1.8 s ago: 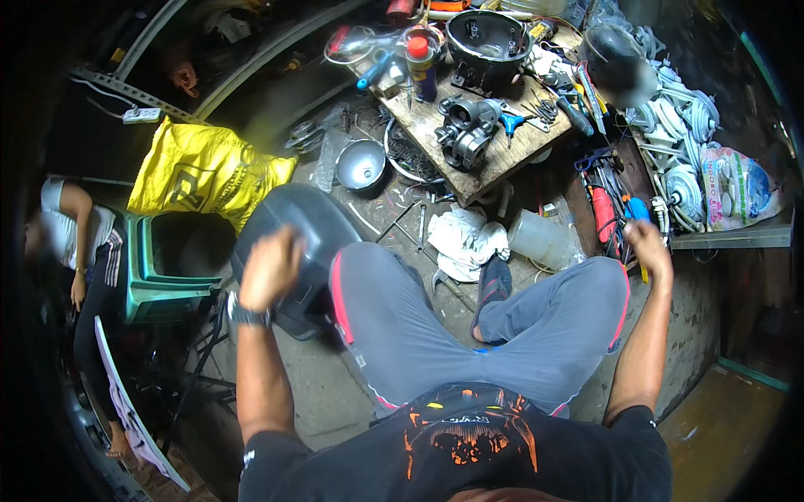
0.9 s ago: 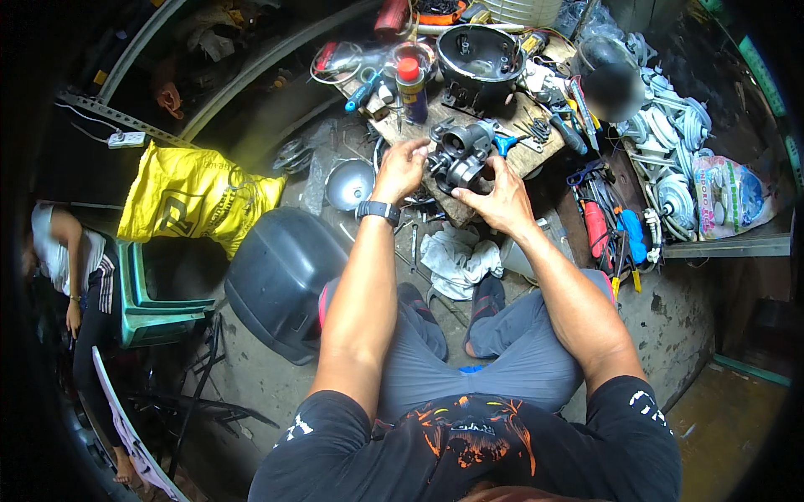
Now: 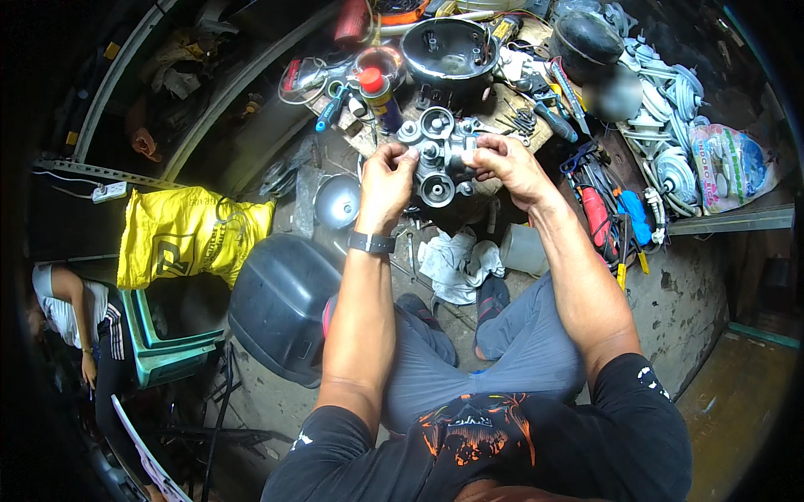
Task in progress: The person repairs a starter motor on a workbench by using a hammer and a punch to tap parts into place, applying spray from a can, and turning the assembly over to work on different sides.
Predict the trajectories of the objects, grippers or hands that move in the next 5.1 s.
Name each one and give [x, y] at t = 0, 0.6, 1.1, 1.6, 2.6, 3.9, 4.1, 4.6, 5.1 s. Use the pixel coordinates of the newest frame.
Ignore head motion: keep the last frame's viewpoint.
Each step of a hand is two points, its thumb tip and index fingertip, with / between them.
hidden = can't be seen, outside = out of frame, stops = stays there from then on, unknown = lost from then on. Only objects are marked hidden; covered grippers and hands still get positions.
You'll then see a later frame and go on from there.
metal starter motor assembly: [438, 156] [444, 163] [443, 162] [460, 155] [445, 171] [449, 172] [450, 178] [445, 160] [447, 173]
left hand: [412, 152]/[411, 156] [418, 166]/[413, 166] [450, 222]/[406, 122] [451, 202]/[413, 117] [429, 208]/[424, 136] [454, 165]/[418, 116] [438, 224]/[435, 133] [450, 179]/[419, 116] [450, 173]/[411, 127]
right hand: [468, 155]/[463, 154] [478, 149]/[470, 154] [475, 145]/[468, 146] [499, 143]/[488, 134] [479, 195]/[463, 151] [546, 135]/[552, 129] [550, 129]/[557, 123] [557, 117]/[565, 106] [518, 120]/[519, 114]

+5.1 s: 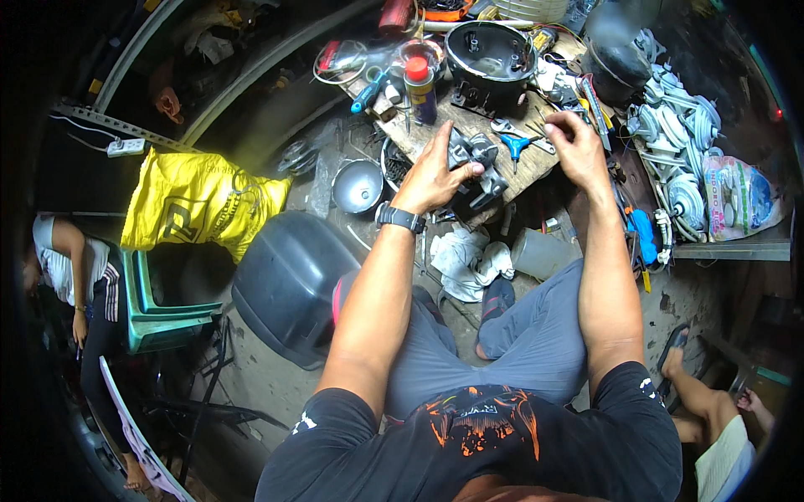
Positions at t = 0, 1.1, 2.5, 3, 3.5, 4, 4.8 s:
claw hammer: [452, 305] hidden hidden [450, 299] [494, 259] [518, 163] [504, 171]
left hand: [479, 169]/[445, 120] [464, 172]/[443, 121] [468, 191]/[444, 121] [481, 195]/[445, 125] [479, 187]/[448, 118] stops
right hand: [548, 126]/[549, 122] [536, 322]/[540, 308] [481, 318]/[486, 316] [459, 297]/[459, 291] [484, 285]/[489, 281] [518, 186]/[522, 172] [513, 190]/[512, 169]

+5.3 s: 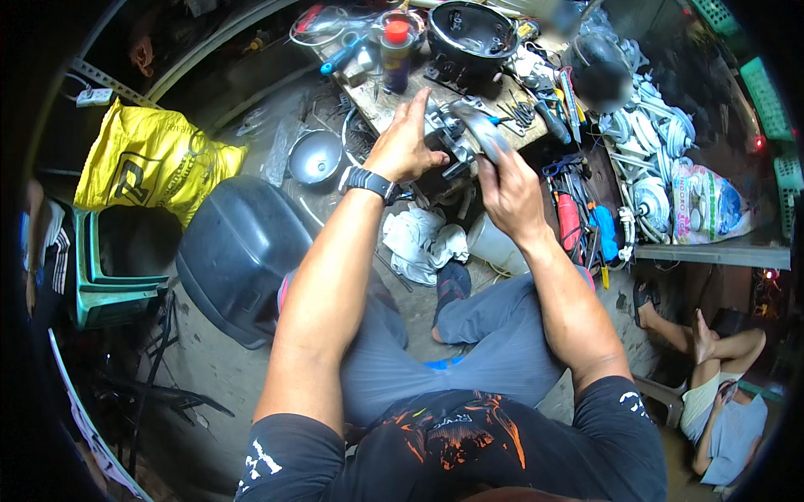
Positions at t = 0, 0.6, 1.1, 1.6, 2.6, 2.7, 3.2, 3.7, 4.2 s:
claw hammer: [484, 136] [488, 140] [500, 132] [472, 136] [499, 122] [505, 136] [484, 126] [472, 135] [504, 124]
right hand: [481, 159]/[485, 136] [480, 161]/[486, 134] [492, 157]/[497, 135] [479, 160]/[481, 138] [492, 154]/[497, 132] [492, 159]/[499, 129] [485, 156]/[488, 137] [483, 159]/[482, 134] [494, 153]/[505, 124]

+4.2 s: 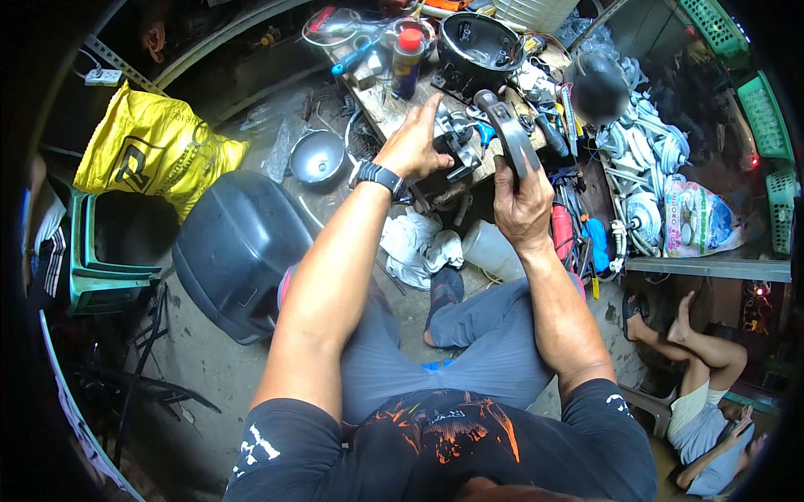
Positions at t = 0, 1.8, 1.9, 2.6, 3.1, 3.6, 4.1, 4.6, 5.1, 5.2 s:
claw hammer: [509, 134] [505, 136] [500, 139] [480, 132] [504, 137] [495, 125] [476, 137] [520, 130] [485, 136] [510, 126]
right hand: [498, 161]/[510, 134] [490, 162]/[497, 140] [486, 163]/[492, 142] [486, 160]/[490, 139] [487, 159]/[494, 136] [493, 157]/[499, 135] [486, 161]/[490, 140] [498, 159]/[507, 139] [488, 160]/[493, 135] [497, 158]/[506, 134]

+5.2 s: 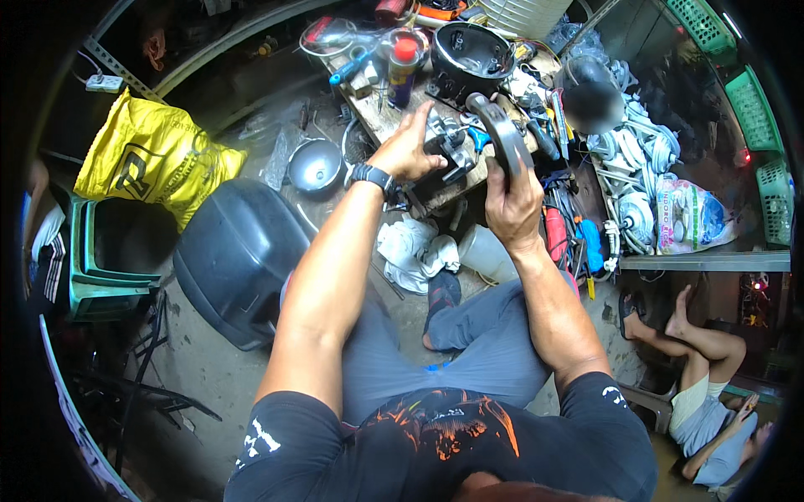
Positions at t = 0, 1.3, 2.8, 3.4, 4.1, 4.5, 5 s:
metal starter motor assembly: [450, 146] [450, 151] [453, 152] [454, 150] [444, 154] [431, 164] [429, 178]
claw hammer: [501, 137] [502, 139] [511, 141] [504, 141] [499, 177] [467, 184] [486, 181]
left hand: [443, 165]/[425, 104] [444, 169]/[428, 108] [444, 169]/[431, 108] [445, 169]/[432, 109] [443, 174]/[426, 114] [430, 153]/[413, 114] [409, 162]/[397, 135]
right hand: [489, 168]/[497, 145] [485, 166]/[492, 142] [492, 168]/[500, 146] [489, 168]/[496, 147] [487, 169]/[491, 164] [458, 182]/[473, 171] [475, 187]/[482, 172]

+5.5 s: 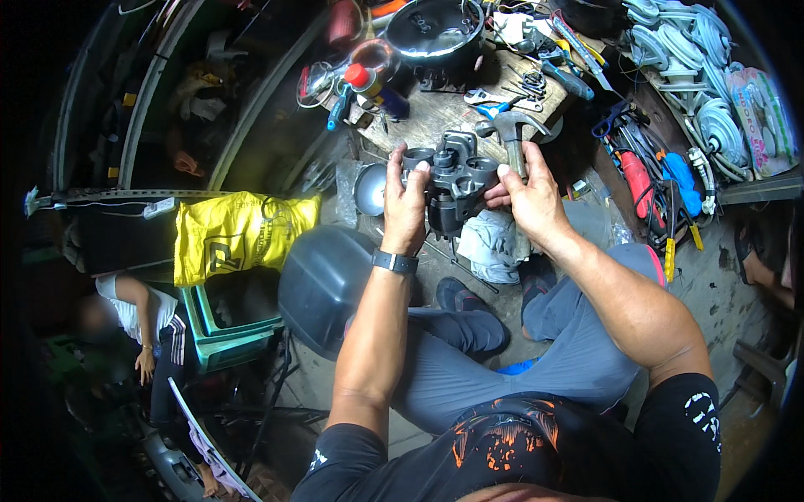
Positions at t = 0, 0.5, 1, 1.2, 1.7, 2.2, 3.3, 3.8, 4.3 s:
metal starter motor assembly: [451, 181] [456, 183] [473, 171] [494, 186] [487, 177] [473, 166] [462, 156] [450, 133] [447, 136]
claw hammer: [516, 154] [519, 155] [520, 117] [528, 107] [526, 108] [520, 109] [497, 112] [498, 104] [551, 88]
left hand: [423, 167]/[406, 147] [436, 160]/[410, 148] [491, 214]/[502, 215] [532, 242]/[555, 250] [518, 228]/[548, 243] [491, 208]/[508, 213] [470, 213]/[479, 191] [464, 186]/[473, 156] [471, 189]/[452, 171]
right hand: [502, 166]/[507, 143] [505, 164]/[509, 146] [512, 133]/[503, 116] [528, 125]/[510, 104] [529, 118]/[507, 106] [515, 130]/[505, 109] [487, 127]/[489, 108] [485, 109]/[485, 89] [540, 90]/[538, 81]

